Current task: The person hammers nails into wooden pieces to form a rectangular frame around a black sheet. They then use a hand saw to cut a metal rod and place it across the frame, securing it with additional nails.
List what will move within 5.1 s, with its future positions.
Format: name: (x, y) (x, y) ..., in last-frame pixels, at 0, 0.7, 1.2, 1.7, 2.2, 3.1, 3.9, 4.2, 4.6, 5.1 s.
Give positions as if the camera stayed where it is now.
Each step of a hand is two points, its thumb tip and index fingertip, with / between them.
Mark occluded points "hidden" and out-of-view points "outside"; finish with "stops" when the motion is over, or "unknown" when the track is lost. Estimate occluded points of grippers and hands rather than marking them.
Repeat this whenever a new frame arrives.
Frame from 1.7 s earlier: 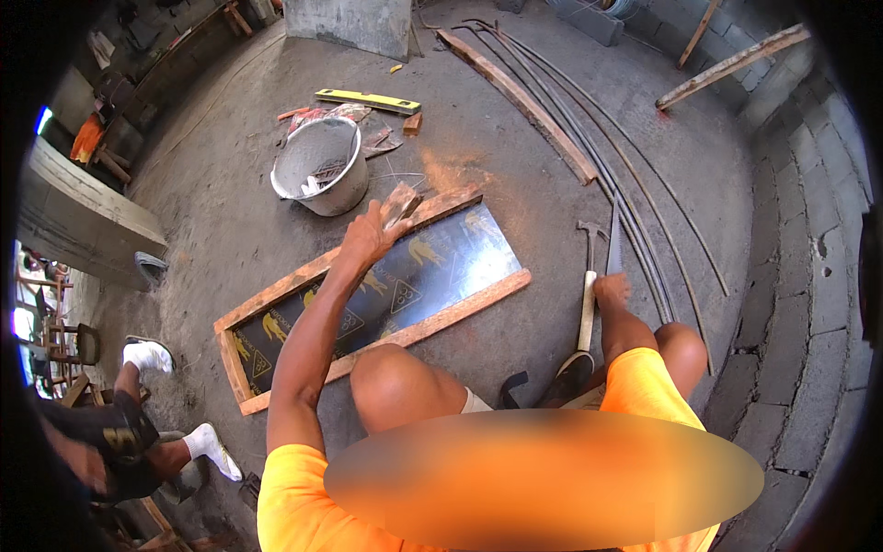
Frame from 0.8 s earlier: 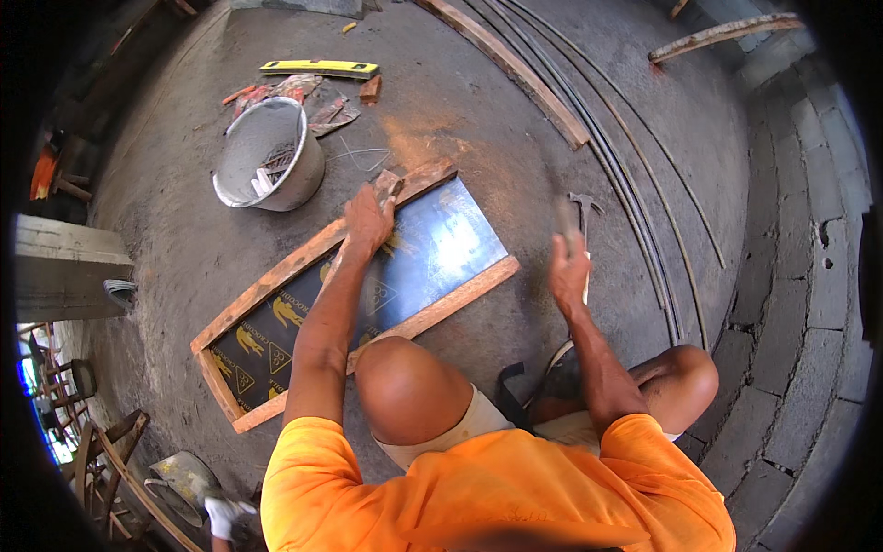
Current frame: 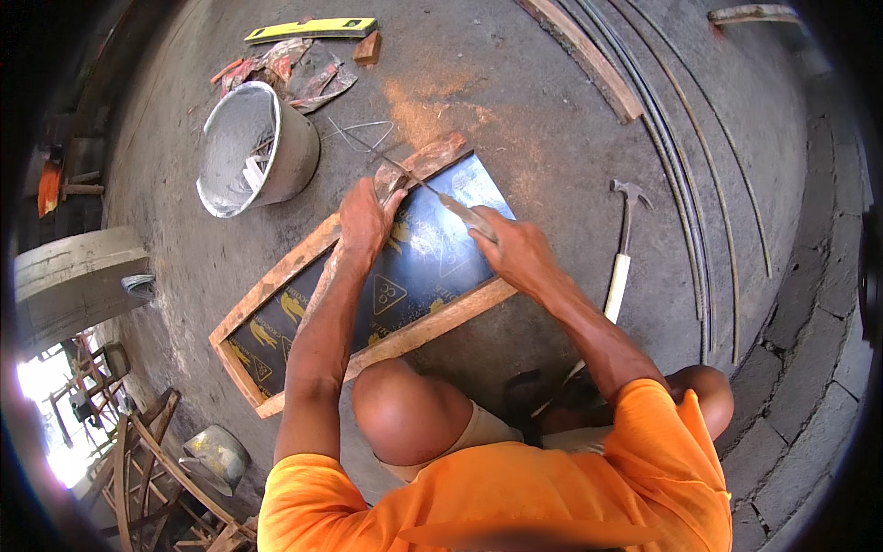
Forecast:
hand saw with wooden handle: (425, 186) (428, 190) (595, 175) (589, 195) stops
short wooden batten with white stains: (334, 265) (332, 261) (377, 178) (549, 191) (560, 240) (531, 249) stops
left hand: (400, 190)/(371, 187) (400, 192)/(372, 188) (397, 176)/(368, 162) (498, 174)/(458, 131) (441, 323)/(435, 301) (435, 330)/(424, 307) (438, 329)/(431, 304) (438, 308)/(435, 287) (496, 251)/(525, 230) (509, 259)/(531, 227)
right hand: (468, 230)/(472, 206) (448, 221)/(455, 202) (560, 230)/(585, 212) (529, 263)/(562, 210) (563, 275)/(582, 241) (536, 283)/(551, 254) stops

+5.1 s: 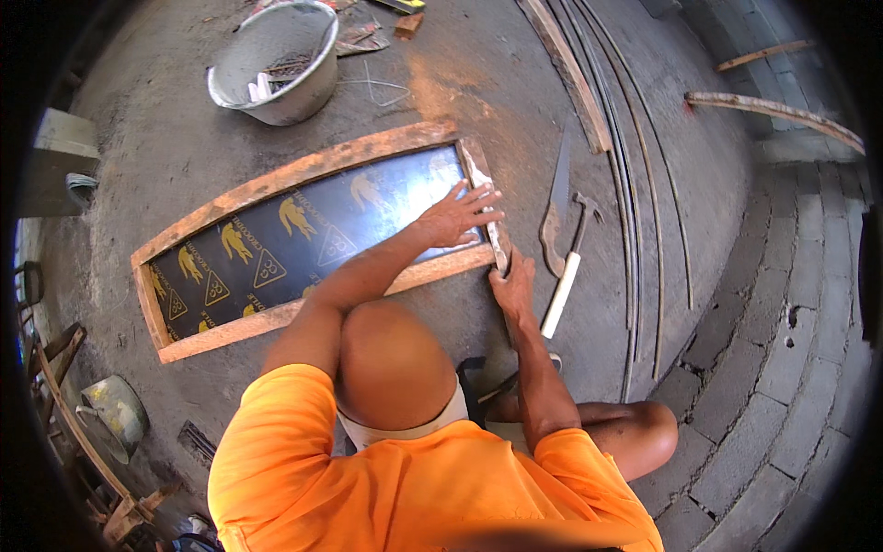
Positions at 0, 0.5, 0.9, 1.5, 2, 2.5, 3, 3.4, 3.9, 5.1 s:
yellow pencil: hidden hidden hidden hidden (692, 271) (511, 263) (481, 236) (478, 238) (474, 240) (488, 250)
left hand: (474, 240)/(501, 214) (474, 234)/(498, 202) (477, 233)/(498, 202) (475, 231)/(498, 201) (476, 229)/(498, 200) (475, 231)/(497, 202) (475, 224)/(502, 202) (466, 227)/(499, 204) stops
right hand: (494, 273)/(512, 244) (515, 267)/(523, 255) (647, 259)/(631, 251) unknown

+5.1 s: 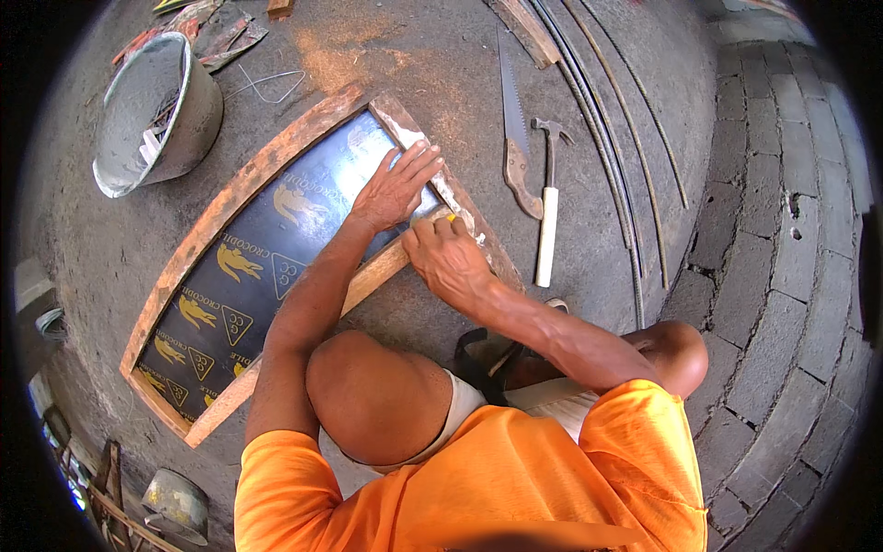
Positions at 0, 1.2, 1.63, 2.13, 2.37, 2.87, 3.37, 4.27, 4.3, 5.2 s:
hand saw with wooden handle: (515, 134) (515, 134) (515, 134) (515, 134) (515, 134) (515, 134) (517, 122) (217, 294) (220, 297) (250, 317)
short wooden batten with white stains: (453, 193) (327, 213) (306, 212) (302, 214) (303, 217) (249, 258) (225, 274) (218, 293) stops
yellow pencil: (450, 218) (773, 259) hidden hidden hidden hidden hidden hidden hidden hidden
left hand: (417, 189)/(438, 161) (329, 256)/(298, 254) (326, 255)/(295, 259) (324, 254)/(294, 256) (323, 252)/(291, 253) (277, 308)/(250, 301) (253, 315)/(223, 311) (238, 313)/(219, 323) (237, 312)/(219, 323) (208, 316)/(222, 328)
right hand: (430, 248)/(428, 237) (765, 285)/(792, 243) unknown

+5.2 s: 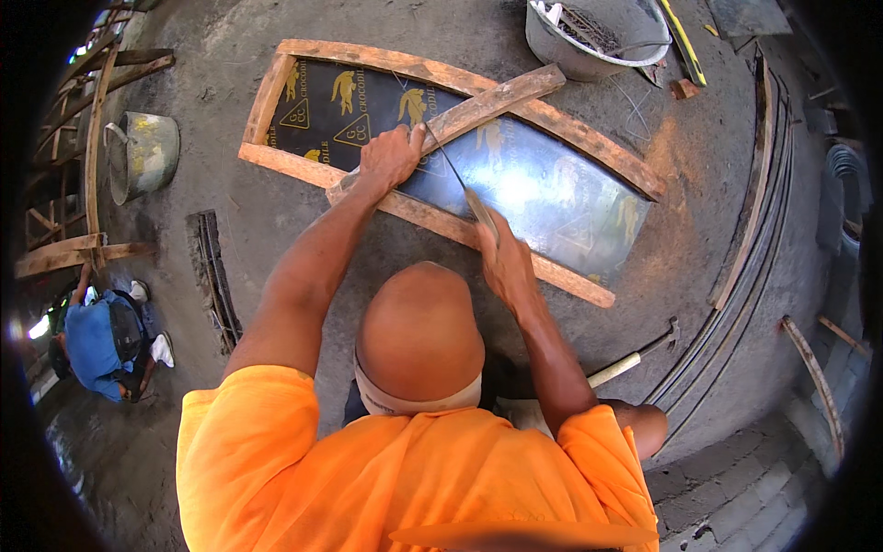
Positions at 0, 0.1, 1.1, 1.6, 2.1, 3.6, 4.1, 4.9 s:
hand saw with wooden handle: (459, 179) (476, 208) (467, 191) (465, 181) (438, 131) (445, 145) (437, 125) (444, 129)
short wooden batten with white stains: (444, 128) (445, 129) (443, 133) (443, 134) (451, 129) (449, 136) (453, 134) (464, 148)
left hand: (420, 127)/(403, 142) (422, 128)/(404, 143) (426, 128)/(409, 144) (427, 128)/(410, 145) (429, 136)/(411, 140) (444, 156)/(420, 141) (445, 159)/(423, 142) (446, 168)/(436, 157)
right hand: (483, 229)/(488, 210) (502, 264)/(508, 243) (495, 248)/(502, 229) (489, 233)/(497, 218) (455, 167)/(464, 164) (466, 203)/(469, 169) (464, 186)/(465, 154) (474, 192)/(479, 162)

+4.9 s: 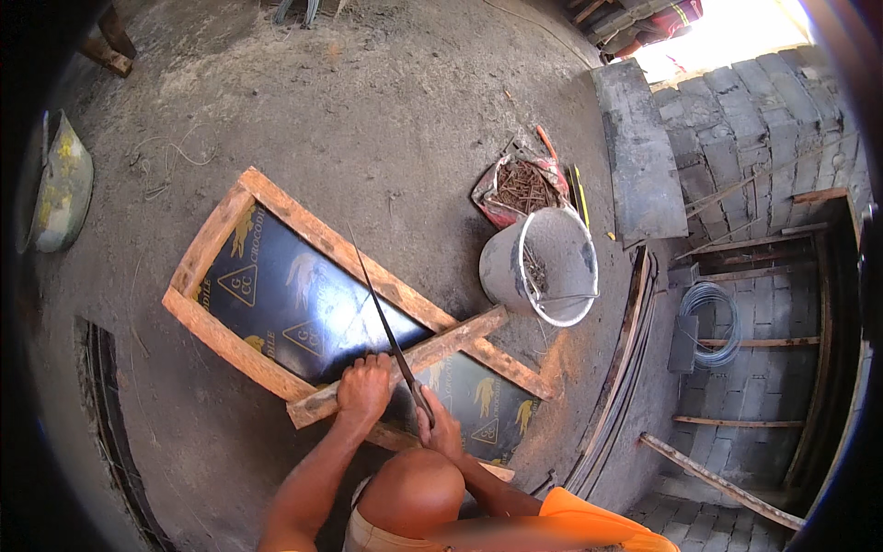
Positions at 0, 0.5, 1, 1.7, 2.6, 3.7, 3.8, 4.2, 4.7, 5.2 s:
hand saw with wooden handle: (397, 352) (399, 356) (398, 361) (382, 349) (403, 378) (383, 344) (382, 343) (398, 363) (401, 368) (413, 395)
short wooden batten with white stains: (406, 364) (408, 368) (407, 371) (391, 345) stops
left hand: (385, 380)/(378, 369) (385, 381)/(381, 374) (384, 378)/(381, 379) (376, 367)/(359, 349) (384, 368)/(358, 346) (378, 364)/(356, 347) (381, 361)/(359, 346) stops
right hand: (417, 411)/(425, 387) (416, 418)/(427, 395) (417, 434)/(428, 404) (395, 398)/(405, 374) (416, 423)/(420, 393) (394, 394)/(402, 363) (395, 396)/(401, 368) (411, 408)/(417, 382) (417, 415)/(422, 388) (426, 436)/(432, 407)

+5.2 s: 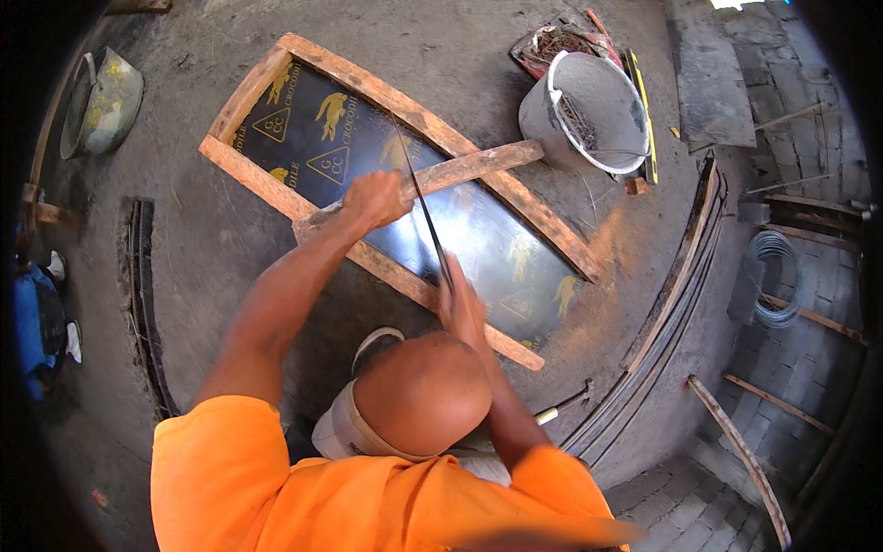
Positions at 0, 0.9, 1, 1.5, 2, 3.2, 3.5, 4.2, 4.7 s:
hand saw with wooden handle: (432, 229) (423, 191) (422, 192) (380, 173) (412, 75) (423, 125) (436, 153) (413, 96) (414, 95)
short wooden batten with white stains: (419, 184) (420, 207) (424, 205) (404, 159) (421, 94) (419, 116) (419, 120) (418, 114) (418, 112)
left hand: (411, 200)/(391, 188) (412, 218)/(397, 204) (413, 219)/(399, 206) (389, 190)/(369, 175) (403, 108)/(394, 86) (403, 121)/(397, 102) (406, 134)/(394, 109) (407, 128)/(391, 105) (405, 129)/(392, 100)
right hand: (442, 283)/(451, 244) (426, 250)/(436, 214) (423, 245)/(435, 211) (397, 214)/(400, 179) (422, 125)/(436, 97) (432, 185)/(439, 151) (448, 207)/(453, 173) (426, 141)/(431, 109) (420, 134)/(427, 105)

